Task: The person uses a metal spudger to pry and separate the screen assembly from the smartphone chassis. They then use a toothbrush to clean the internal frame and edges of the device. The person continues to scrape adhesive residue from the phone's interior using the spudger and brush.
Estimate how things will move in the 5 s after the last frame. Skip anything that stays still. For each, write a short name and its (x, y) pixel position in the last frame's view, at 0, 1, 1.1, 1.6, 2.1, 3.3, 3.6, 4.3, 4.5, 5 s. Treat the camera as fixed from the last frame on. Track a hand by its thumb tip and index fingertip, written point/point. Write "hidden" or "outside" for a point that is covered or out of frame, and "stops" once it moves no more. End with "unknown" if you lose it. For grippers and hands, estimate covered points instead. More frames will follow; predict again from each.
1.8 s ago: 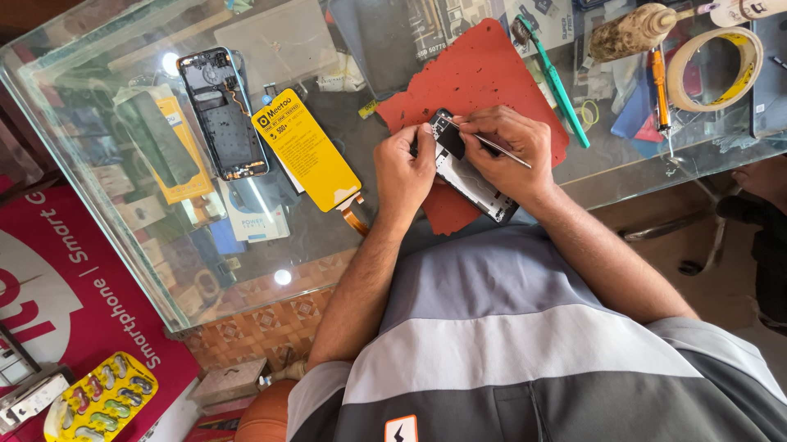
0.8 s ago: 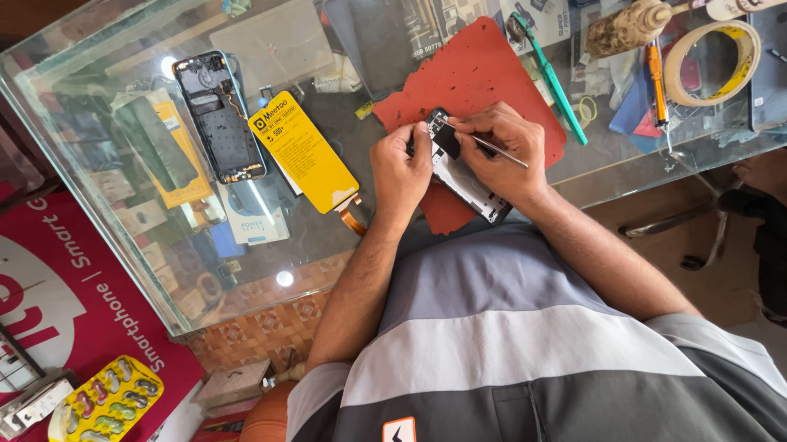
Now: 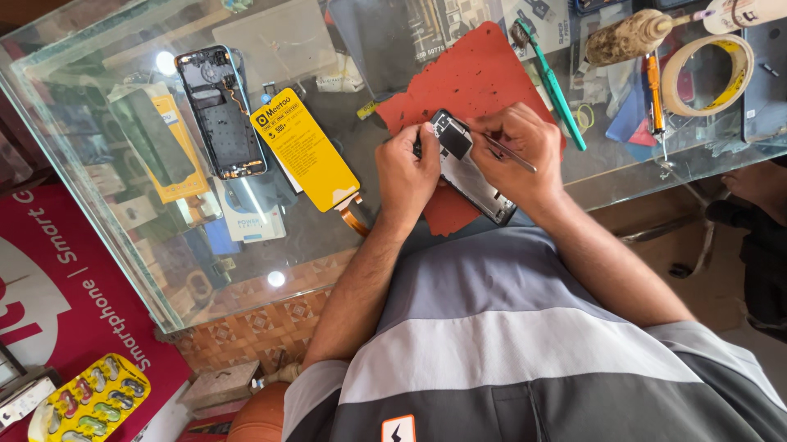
silver and black phone frame: (471, 172) (467, 159) (474, 160) (461, 121) (474, 146) (466, 133) stops
metal tweezers (prying tool): (502, 149) (548, 187) (549, 210) (560, 181) (555, 154) (522, 112) (521, 116) stops
left hand: (430, 124)/(436, 139) (430, 165)/(428, 151) (433, 168)/(428, 149) (403, 157)/(420, 147) (464, 164)/(450, 133) (467, 160)/(444, 128) stops
right hand: (476, 134)/(479, 125) (529, 169)/(536, 166) (527, 196)/(532, 193) (535, 167)/(537, 157) (528, 143)/(530, 139) (502, 98)/(503, 88) (497, 101)/(499, 89) (501, 97)/(505, 94) (500, 94)/(504, 94) (500, 102)/(505, 97)

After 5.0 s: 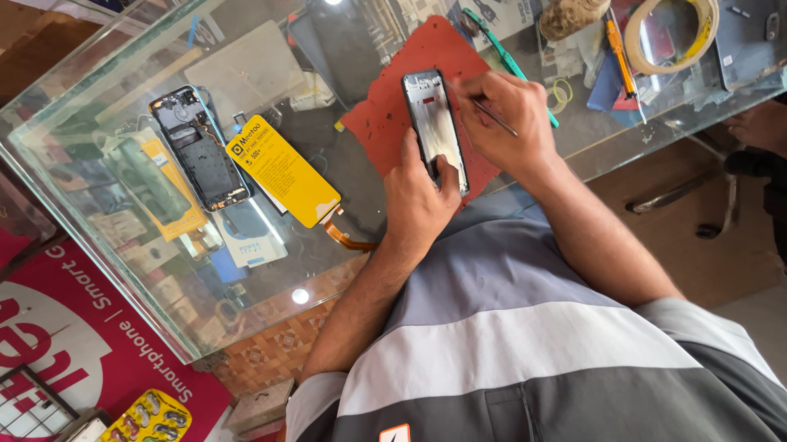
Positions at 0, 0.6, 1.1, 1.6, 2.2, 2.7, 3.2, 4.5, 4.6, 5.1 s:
metal tweezers (prying tool): (486, 110) (478, 122) (483, 119) (484, 116) (487, 113) (487, 124) (493, 150) (487, 190) (483, 190) (489, 178)
left hand: (442, 159)/(416, 130) (438, 154)/(412, 125) (433, 134)/(407, 65) (434, 138)/(406, 69) (436, 140)/(409, 72) (434, 135)/(405, 70) (433, 131)/(403, 65) (424, 133)/(387, 70) stops
right hand: (463, 97)/(466, 92) (460, 104)/(462, 100) (461, 99)/(464, 98) (461, 96)/(467, 103) (470, 99)/(470, 103) (470, 109)/(479, 119) (475, 137)/(474, 134) (474, 176)/(470, 168) (475, 176)/(466, 167) (469, 160)/(472, 159)

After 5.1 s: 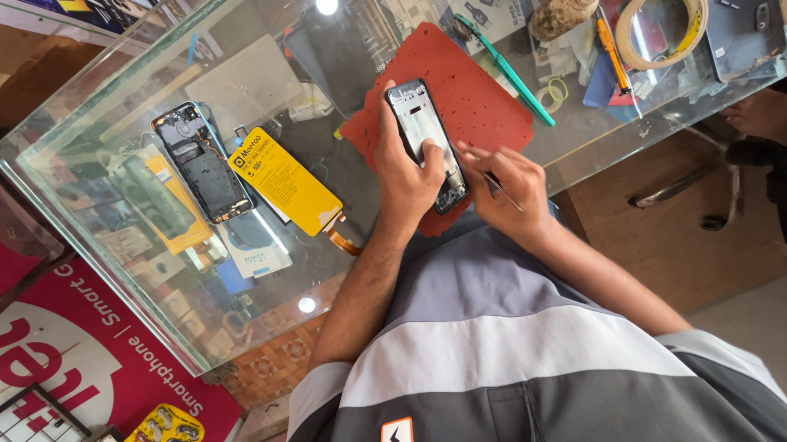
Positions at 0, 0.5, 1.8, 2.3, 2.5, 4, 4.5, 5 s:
silver and black phone frame: (427, 145) (428, 144) (423, 141) (423, 145) (422, 146) (420, 156) (417, 162) (417, 173)
metal tweezers (prying tool): (491, 180) (488, 182) (516, 200) (501, 186) (495, 194) (456, 141) (500, 138) (513, 129)
left hand: (425, 141)/(388, 82) (427, 142)/(389, 82) (423, 140)/(383, 82) (421, 142)/(381, 85) (421, 141)/(380, 84) (420, 155)/(373, 101) (414, 151)/(373, 103) (410, 144)/(387, 120)
right hand: (470, 164)/(473, 163) (473, 171)/(470, 164) (493, 187)/(494, 185) (480, 170)/(488, 178) (475, 178)/(473, 175) (438, 128)/(439, 124) (534, 137)/(498, 114) (510, 84)/(518, 68)

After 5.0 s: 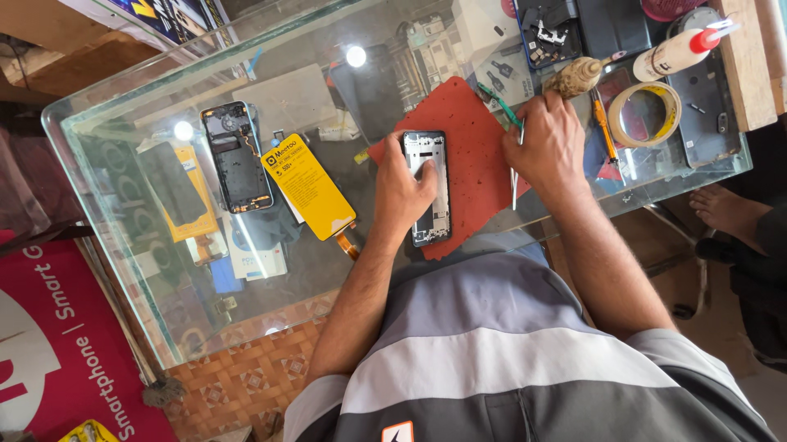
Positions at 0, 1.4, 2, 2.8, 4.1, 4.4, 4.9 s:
metal tweezers (prying tool): (516, 163) (510, 147) stops
green toothbrush: (512, 117) (472, 171) (460, 170) (474, 166) (467, 130) stops
right hand: (517, 128)/(525, 116) (473, 177)/(445, 140) (450, 171)/(431, 132) (464, 171)/(443, 138) (440, 133)/(458, 130) stops

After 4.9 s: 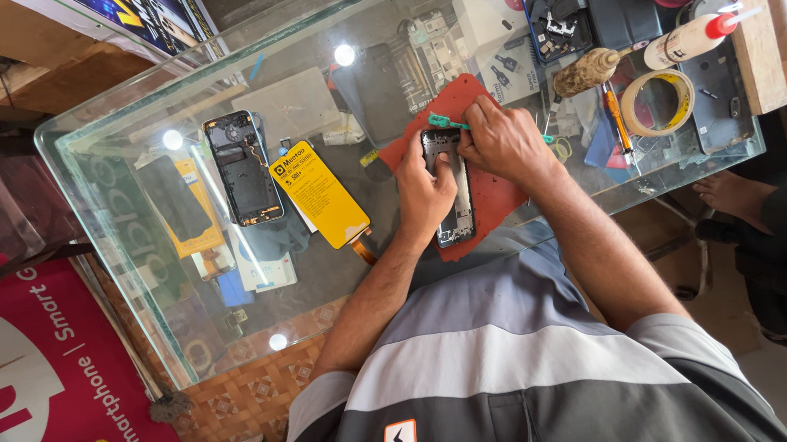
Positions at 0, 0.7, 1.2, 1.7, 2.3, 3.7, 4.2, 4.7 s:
silver and black phone frame: (450, 185) (444, 172) (442, 170) (439, 166) (441, 168) (437, 165) (436, 165) (421, 159)
green toothbrush: (489, 130) (492, 152) (478, 179) (496, 216) (472, 154) (499, 233) (503, 240) (501, 198)
left hand: (442, 154)/(435, 126) (430, 143)/(417, 111) (426, 142)/(418, 111) (427, 139)/(417, 108) (428, 141)/(420, 110) (426, 137)/(416, 105) (424, 138)/(416, 107) (420, 152)/(382, 133)
right hand: (465, 129)/(478, 124) (482, 157)/(469, 104) (469, 175)/(458, 133) (496, 225)/(465, 183) (468, 162)/(448, 115) (497, 243)/(472, 196) (505, 256)/(475, 209) (503, 212)/(480, 165)

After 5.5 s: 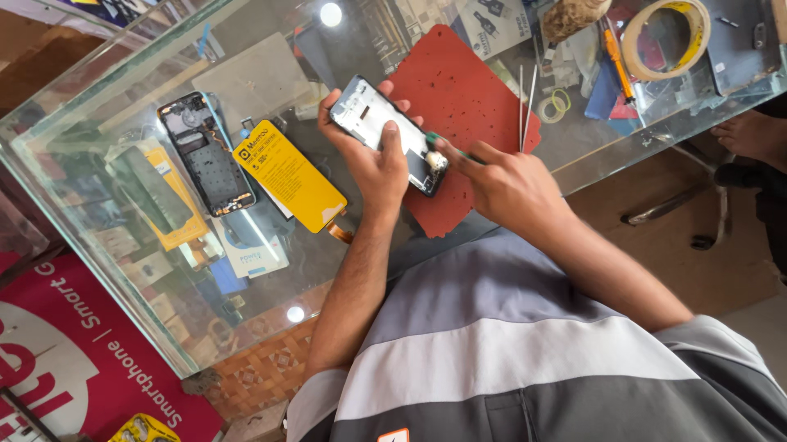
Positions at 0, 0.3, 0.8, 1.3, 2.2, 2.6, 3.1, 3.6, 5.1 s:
silver and black phone frame: (389, 135) (390, 139) (403, 187) (398, 179) (388, 146) (387, 153) (407, 191) (402, 185) (385, 164)
green toothbrush: (478, 163) (500, 181) (491, 189) (490, 181) (468, 159) (518, 156) (486, 166) (490, 155) (485, 163)
left hand: (393, 125)/(341, 90) (393, 128)/(335, 102) (423, 182)/(346, 153) (415, 175)/(337, 142) (404, 152)/(347, 89) (404, 158)/(335, 101) (427, 191)/(362, 143) (419, 186)/(352, 135) (400, 160)/(350, 123)
right hand: (479, 175)/(438, 140) (502, 194)/(462, 156) (494, 202)/(463, 158) (493, 197)/(460, 154) (471, 178)/(430, 142) (514, 168)/(510, 155) (462, 177)/(469, 174) (479, 156)/(497, 155) (497, 186)/(460, 145)

